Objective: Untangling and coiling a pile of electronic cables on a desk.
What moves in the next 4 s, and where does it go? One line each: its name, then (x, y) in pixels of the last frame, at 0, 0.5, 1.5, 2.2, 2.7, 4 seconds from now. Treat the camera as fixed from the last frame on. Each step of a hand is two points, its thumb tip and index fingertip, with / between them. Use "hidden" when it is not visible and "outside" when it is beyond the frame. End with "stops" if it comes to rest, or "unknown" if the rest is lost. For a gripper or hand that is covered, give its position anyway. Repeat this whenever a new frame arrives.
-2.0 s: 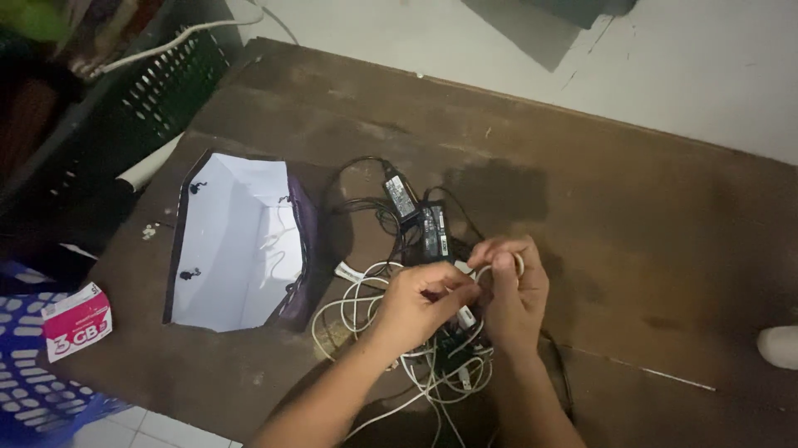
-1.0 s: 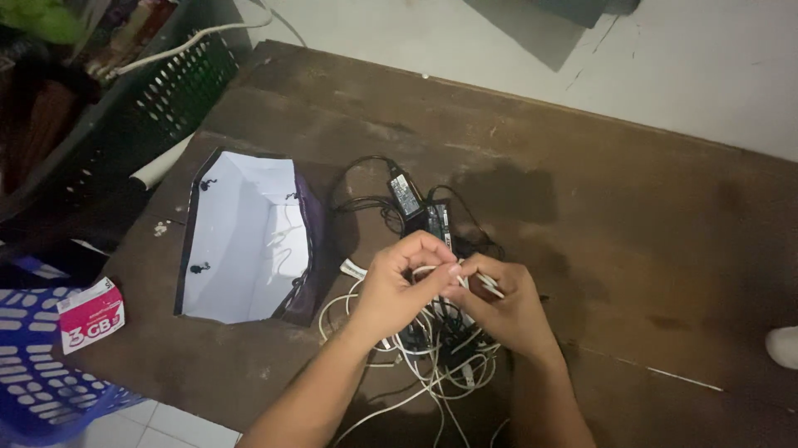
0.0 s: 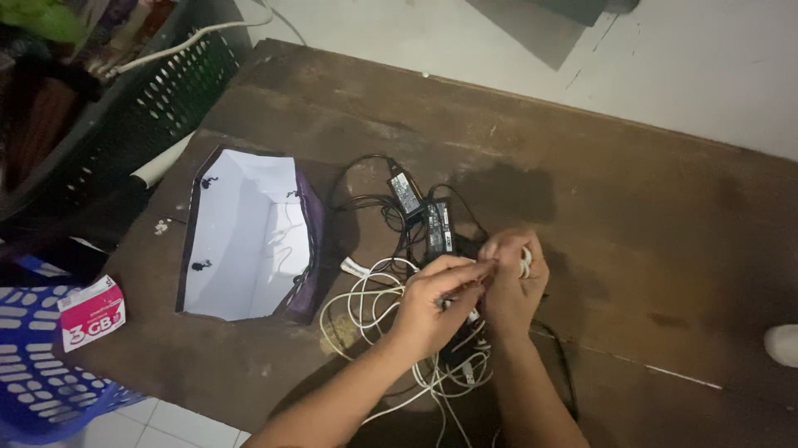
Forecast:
white charging cable: (519, 263) (501, 266) (534, 269) (550, 266) (670, 270) (525, 249)
left hand: (476, 290)/(488, 265) (452, 274)/(453, 265) (447, 284)/(457, 285) (414, 295)/(428, 266) (380, 286)/(377, 256) (482, 262)/(484, 249)
right hand: (513, 240)/(499, 251) (472, 259)/(476, 258) (524, 253)/(521, 260) (541, 247)/(534, 256) (731, 275)/(690, 278) (516, 231)/(510, 234)

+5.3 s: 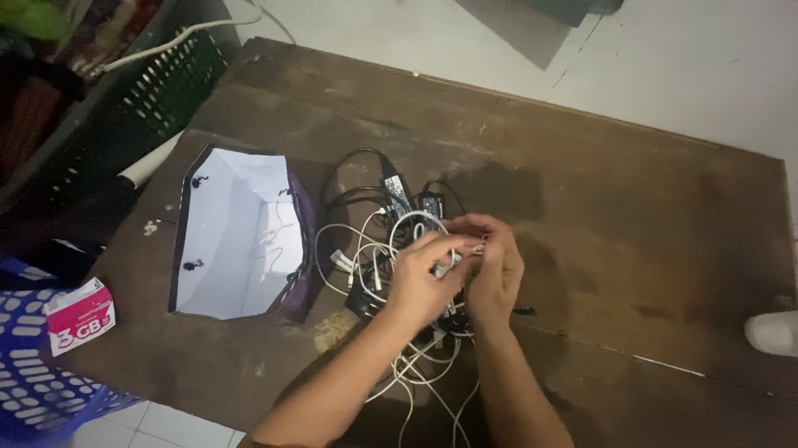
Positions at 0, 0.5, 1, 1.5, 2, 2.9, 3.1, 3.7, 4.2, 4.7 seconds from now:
white charging cable: (474, 250) (486, 247) (474, 250) (440, 261) (439, 258) (482, 238) (476, 239) (476, 244) (458, 237) (481, 259)
left hand: (471, 260)/(469, 245) (473, 273)/(479, 242) (471, 296)/(476, 242) (436, 275)/(447, 256) (436, 286)/(442, 260) (424, 297)/(421, 230) (430, 275)/(408, 211) (467, 258)/(465, 241) (408, 220)/(406, 201) (474, 259)/(484, 239)
right hand: (495, 237)/(467, 224) (472, 240)/(472, 215) (503, 239)/(470, 212) (451, 271)/(445, 251) (449, 268)/(449, 244) (490, 251)/(491, 236) (482, 246)/(485, 235) (481, 251)/(492, 229) (506, 246)/(507, 236) (502, 260)/(496, 253)

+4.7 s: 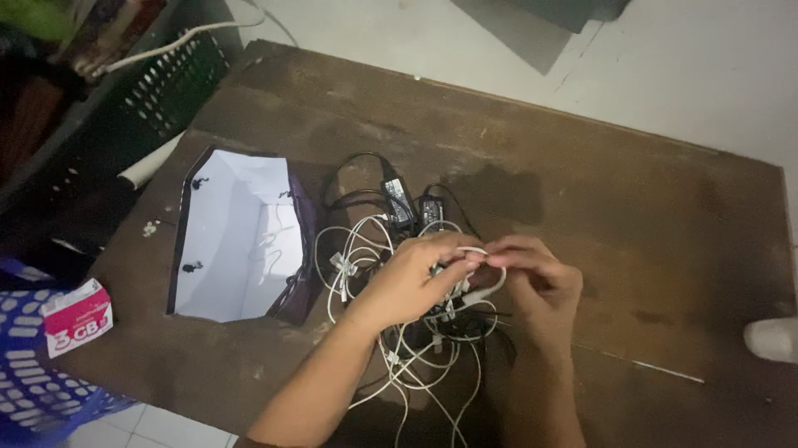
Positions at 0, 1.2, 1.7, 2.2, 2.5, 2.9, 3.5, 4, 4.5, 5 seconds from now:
white charging cable: (483, 264) (475, 266) (486, 254) (493, 249) (497, 254) (508, 253) (492, 250) (487, 259) (534, 266) (476, 256)
left hand: (475, 263)/(485, 243) (463, 270)/(477, 284) (437, 250)/(440, 267) (466, 252)/(476, 263) (473, 253)/(487, 264) (487, 264)/(498, 270) (479, 266)/(477, 243) (481, 270)/(472, 256) (473, 268)/(475, 270) (469, 249)/(465, 250)
right hand: (503, 265)/(497, 258) (470, 271)/(453, 251) (520, 252)/(518, 241) (486, 258)/(486, 238) (496, 253)/(499, 232) (505, 245)/(504, 236) (495, 262)/(487, 232) (489, 263)/(473, 239) (573, 252)/(557, 239) (484, 260)/(473, 245)

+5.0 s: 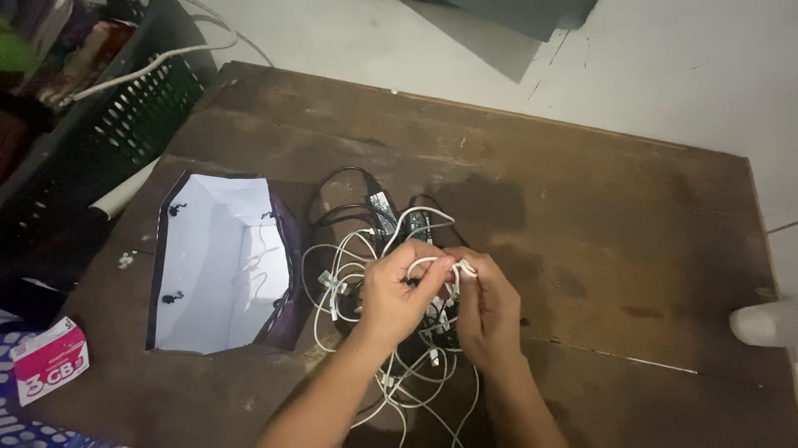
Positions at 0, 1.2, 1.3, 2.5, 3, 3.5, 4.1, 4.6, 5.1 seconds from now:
white charging cable: (456, 268) (485, 258) (485, 258) (513, 258) (478, 264) (465, 267) (492, 265) (505, 267) (467, 275)
left hand: (449, 261)/(445, 262) (449, 265)/(451, 251) (450, 267)/(452, 254) (477, 303)/(491, 246) (447, 275)/(451, 271) (451, 272)/(447, 259) (465, 286)/(462, 275) (467, 294)/(460, 273) (435, 261)/(431, 255)
right hand: (464, 270)/(452, 257) (485, 262)/(471, 253) (485, 264)/(471, 254) (498, 259)/(487, 243) (474, 266)/(462, 255) (460, 278)/(450, 259) (488, 264)/(477, 247) (492, 261)/(482, 260) (467, 275)/(458, 264)

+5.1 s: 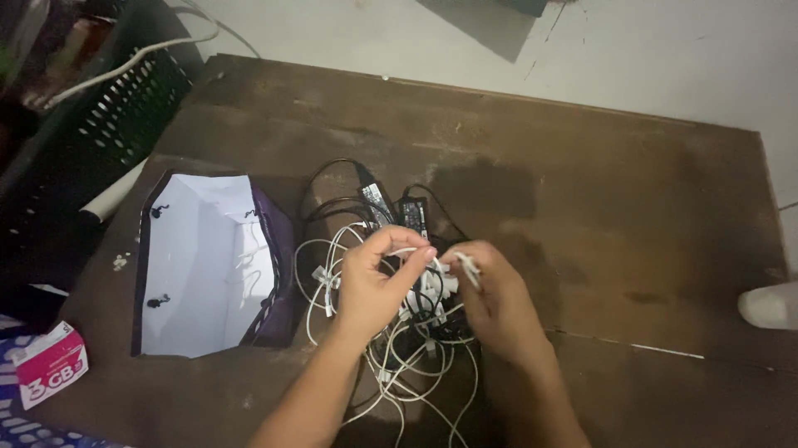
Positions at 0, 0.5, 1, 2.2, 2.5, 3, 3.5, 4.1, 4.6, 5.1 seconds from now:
white charging cable: (461, 265) (458, 258) (462, 255) (490, 249) (523, 241) (493, 249) (492, 239) (490, 250) (471, 252) (449, 263)
left hand: (427, 252)/(423, 246) (451, 268)/(441, 258) (441, 265)/(447, 250) (436, 261)/(431, 253) (408, 242)/(400, 254) (410, 279)/(386, 281) (450, 286)/(461, 249) (418, 235)/(419, 226) (458, 292)/(456, 273) (418, 271)/(421, 257)
right hand: (462, 265)/(453, 254) (458, 263)/(445, 249) (457, 264)/(447, 239) (490, 246)/(473, 234) (534, 237)/(518, 222) (489, 236)/(474, 229) (487, 240)/(477, 231) (480, 258)/(470, 244) (467, 251)/(466, 232) (446, 280)/(442, 243)

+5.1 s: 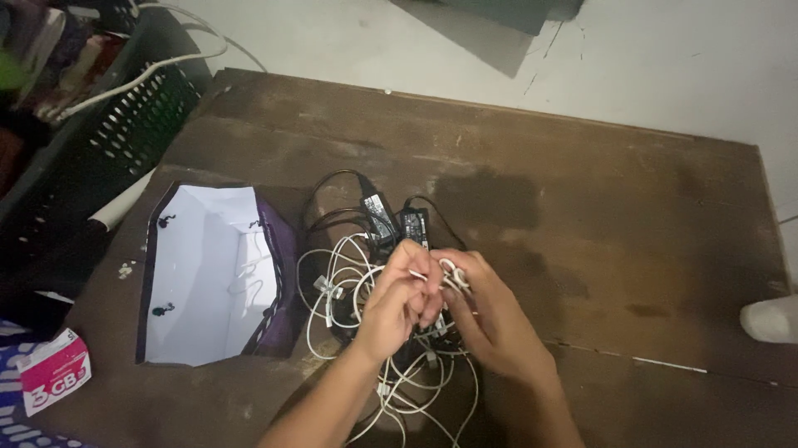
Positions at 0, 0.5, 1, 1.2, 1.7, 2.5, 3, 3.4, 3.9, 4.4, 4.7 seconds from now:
white charging cable: (449, 275) (452, 277) (464, 267) (472, 270) (522, 260) (475, 284) (507, 267) (491, 268) (447, 295) (447, 287) (449, 288)
left hand: (419, 282)/(422, 269) (439, 281)/(443, 276) (412, 293)/(406, 229) (415, 267)/(423, 240) (469, 311)/(489, 290) (446, 287)/(442, 284) (456, 278)/(459, 266) (469, 296)/(481, 277) (433, 335)/(434, 318) (442, 295)/(426, 280) (444, 298)/(446, 268)
right hand: (445, 292)/(442, 255) (448, 300)/(440, 251) (463, 284)/(455, 252) (464, 285)/(458, 255) (512, 260)/(535, 233) (469, 295)/(465, 272) (511, 269)/(516, 241) (481, 268)/(494, 242) (448, 290)/(441, 270) (441, 308)/(440, 267) (447, 299)/(447, 264)

